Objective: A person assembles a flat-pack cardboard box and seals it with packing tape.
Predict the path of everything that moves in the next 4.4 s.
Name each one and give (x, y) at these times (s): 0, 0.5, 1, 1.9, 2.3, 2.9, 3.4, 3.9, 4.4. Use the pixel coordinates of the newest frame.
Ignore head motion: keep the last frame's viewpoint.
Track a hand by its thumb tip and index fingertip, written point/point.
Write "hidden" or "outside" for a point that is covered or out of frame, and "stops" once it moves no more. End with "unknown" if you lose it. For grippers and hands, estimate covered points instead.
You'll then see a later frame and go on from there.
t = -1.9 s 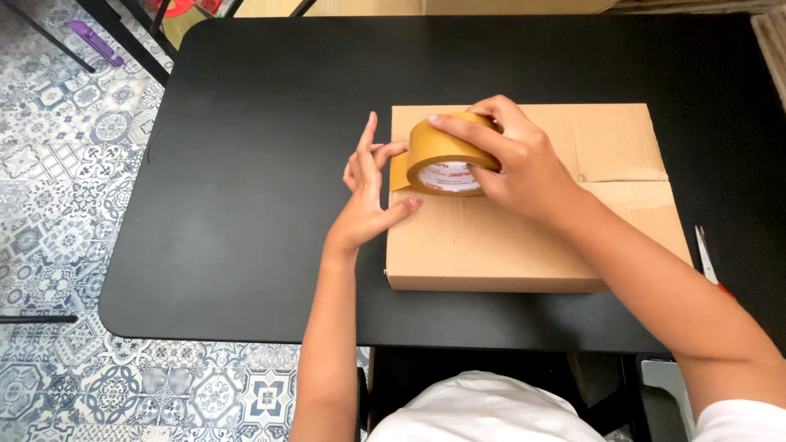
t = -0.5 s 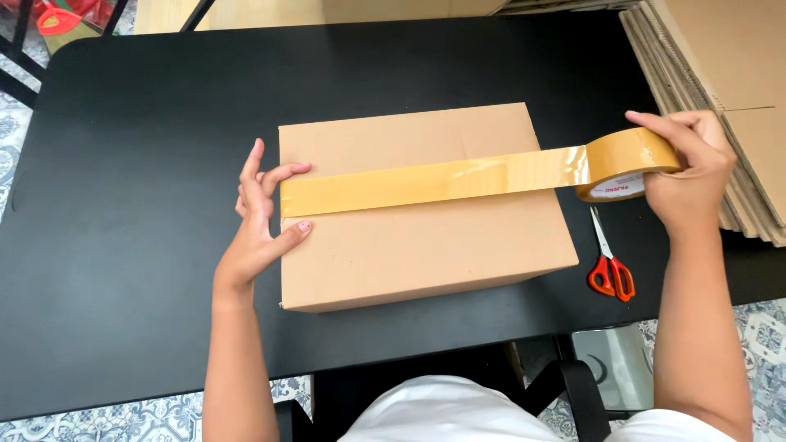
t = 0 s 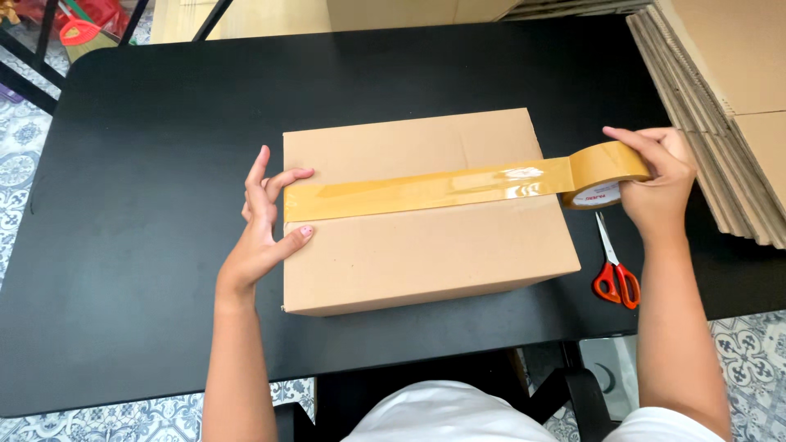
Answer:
brown cardboard box: (425, 211) (429, 212) (427, 209) (438, 163) (452, 177) (447, 182) (457, 173) (444, 149) (433, 152)
roll of brown packing tape: (604, 176) (585, 188) (584, 189) (564, 266) (518, 314) (499, 327) (495, 326) (475, 296) (461, 277)
left hand: (313, 229)/(268, 152) (313, 227)/(280, 162) (481, 229)/(407, 181) (504, 282)/(563, 247) (382, 115)/(407, 101) (408, 160)/(432, 135) (460, 250)/(482, 216) (459, 292)/(494, 275) (467, 297)/(462, 299)
right hand: (622, 160)/(609, 130) (596, 183)/(581, 158) (595, 189)/(582, 164) (565, 273)/(593, 251) (505, 337)/(545, 306) (487, 348)/(528, 324) (482, 344)/(523, 326) (451, 316)/(493, 290) (479, 300)/(468, 304)

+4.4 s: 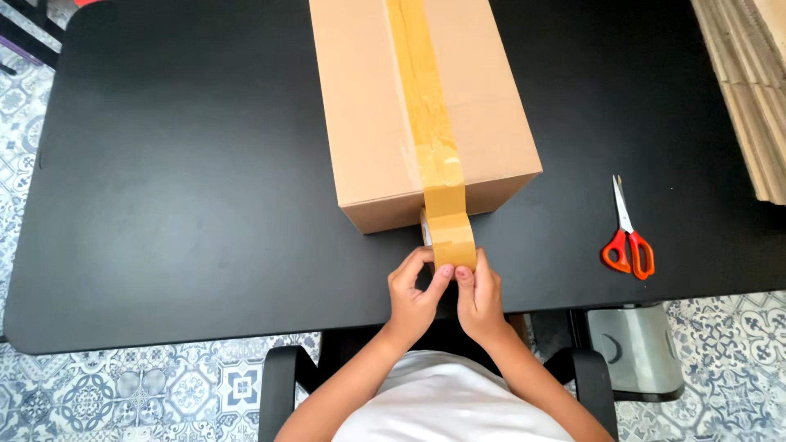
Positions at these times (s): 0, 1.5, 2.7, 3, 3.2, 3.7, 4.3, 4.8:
roll of brown packing tape: (450, 242) (437, 238) (456, 266) (454, 265) (454, 264) (471, 267) (561, 222) (570, 210)
red-handled scissors: (626, 232) (605, 221) (518, 210) (513, 209) (513, 208) (534, 217) (643, 217) (633, 225)
left hand: (451, 262)/(447, 264) (438, 240)/(406, 210) (456, 249)/(438, 228) (456, 248)/(436, 228) (456, 248)/(438, 229) (474, 256)/(456, 238) (594, 246)/(603, 230) (595, 239)/(610, 221)
right hand: (468, 266)/(458, 270) (614, 246)/(629, 237) (543, 227)/(523, 214) (541, 215)/(523, 213) (544, 212)/(522, 213) (561, 222)/(545, 224) (632, 246)/(652, 238) (611, 253)/(640, 250)

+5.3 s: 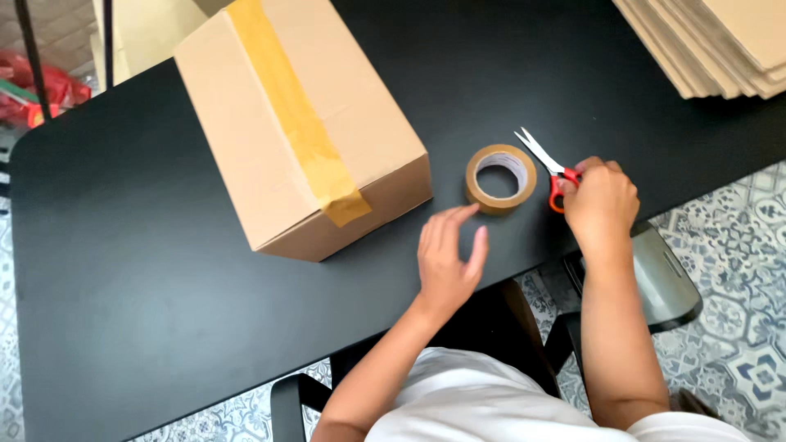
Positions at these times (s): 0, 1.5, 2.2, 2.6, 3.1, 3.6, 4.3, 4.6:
brown cardboard box: (305, 125) (305, 125) (304, 119) (310, 112) (311, 113) (307, 110) (301, 108) (301, 111)
left hand: (482, 231)/(478, 205) (342, 218)/(342, 229) (333, 229)/(307, 230) (326, 198)/(303, 167) (336, 197)/(305, 168) (328, 196)/(304, 174) (315, 187)/(315, 187) (309, 194)/(314, 192)
right hand: (564, 187)/(581, 176) (382, 198)/(399, 206) (332, 208)/(339, 165) (340, 199)/(344, 164) (336, 195)/(346, 163) (328, 198)/(344, 164) (319, 185)/(320, 184) (320, 185)/(321, 185)

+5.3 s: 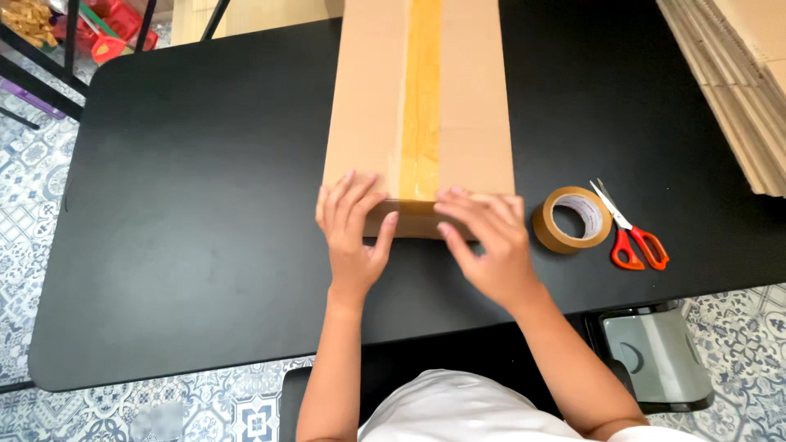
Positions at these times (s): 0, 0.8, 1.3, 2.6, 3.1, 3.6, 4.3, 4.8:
brown cardboard box: (420, 113) (397, 141) (396, 138) (371, 131) (396, 122) stops
left hand: (398, 211)/(388, 196) (374, 225)/(290, 210) (287, 192)/(297, 180) (469, 234)/(429, 147) (421, 231)/(459, 184) (446, 222)/(462, 180) (457, 205)/(468, 183) (456, 212)/(473, 191)
right hand: (440, 224)/(432, 210) (408, 233)/(404, 201) (455, 179)/(471, 143) (533, 182)/(539, 156) (465, 183)/(458, 177) (469, 188)/(464, 178) (468, 183)/(474, 182) (468, 183)/(476, 185)

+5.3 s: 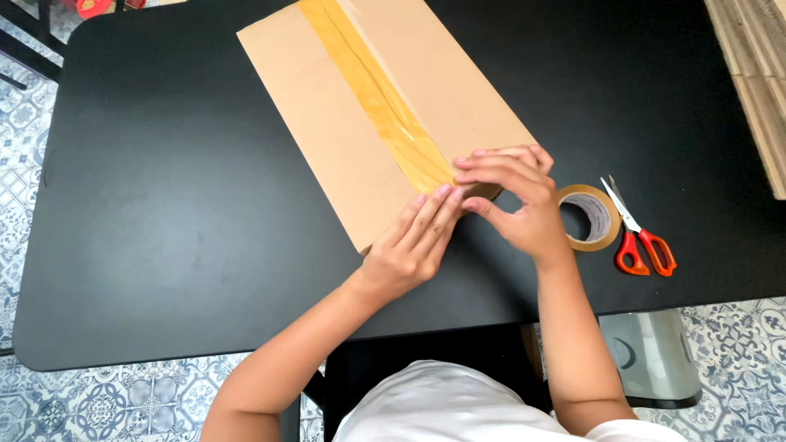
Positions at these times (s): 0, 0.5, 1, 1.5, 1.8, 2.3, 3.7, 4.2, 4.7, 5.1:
brown cardboard box: (386, 113) (385, 119) (390, 108) (392, 108) (394, 109) (388, 109) (400, 107) (404, 113) (392, 113) (393, 155)
left hand: (446, 224)/(466, 200) (431, 243)/(434, 224) (427, 209)/(426, 200) (422, 206)/(418, 201) (418, 202)/(416, 202) (410, 206)/(427, 191) (416, 217)/(396, 219) (394, 222)/(379, 231) (384, 224)/(370, 245) (324, 226)/(320, 213)
right hand: (456, 202)/(457, 177) (432, 211)/(438, 182) (433, 201)/(432, 194) (427, 203)/(430, 195) (429, 195)/(429, 194) (438, 176)/(434, 172) (409, 188)/(377, 155) (433, 246)/(385, 221) (420, 105)/(388, 87) (391, 261)/(380, 183)

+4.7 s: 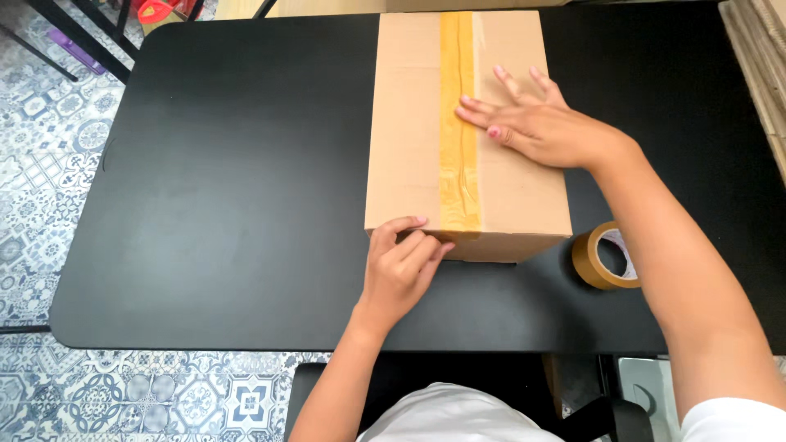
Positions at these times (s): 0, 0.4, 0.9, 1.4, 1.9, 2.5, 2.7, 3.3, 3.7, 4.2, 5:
brown cardboard box: (464, 135) (466, 173) (479, 198) (479, 203) (482, 215) (464, 202) (473, 199) (433, 169) (385, 126) (330, 82) (242, 14)
left hand: (445, 238)/(428, 257) (391, 232)/(389, 220) (374, 231)/(357, 183) (376, 235)/(361, 185) (376, 244)/(355, 187) (336, 199)/(295, 162) (364, 220)/(312, 161) (316, 185)/(312, 164) (216, 194)/(234, 151) (253, 150)/(222, 138) (175, 64)/(146, 52)
right hand: (490, 130)/(457, 111) (450, 273)/(446, 198) (429, 250)/(402, 199) (559, 151)/(552, 116) (494, 215)/(483, 168) (603, 191)/(608, 141) (601, 202)/(605, 141) (559, 191)/(572, 126) (525, 121)/(518, 91) (412, 137)/(444, 104) (334, 87)/(350, 47)

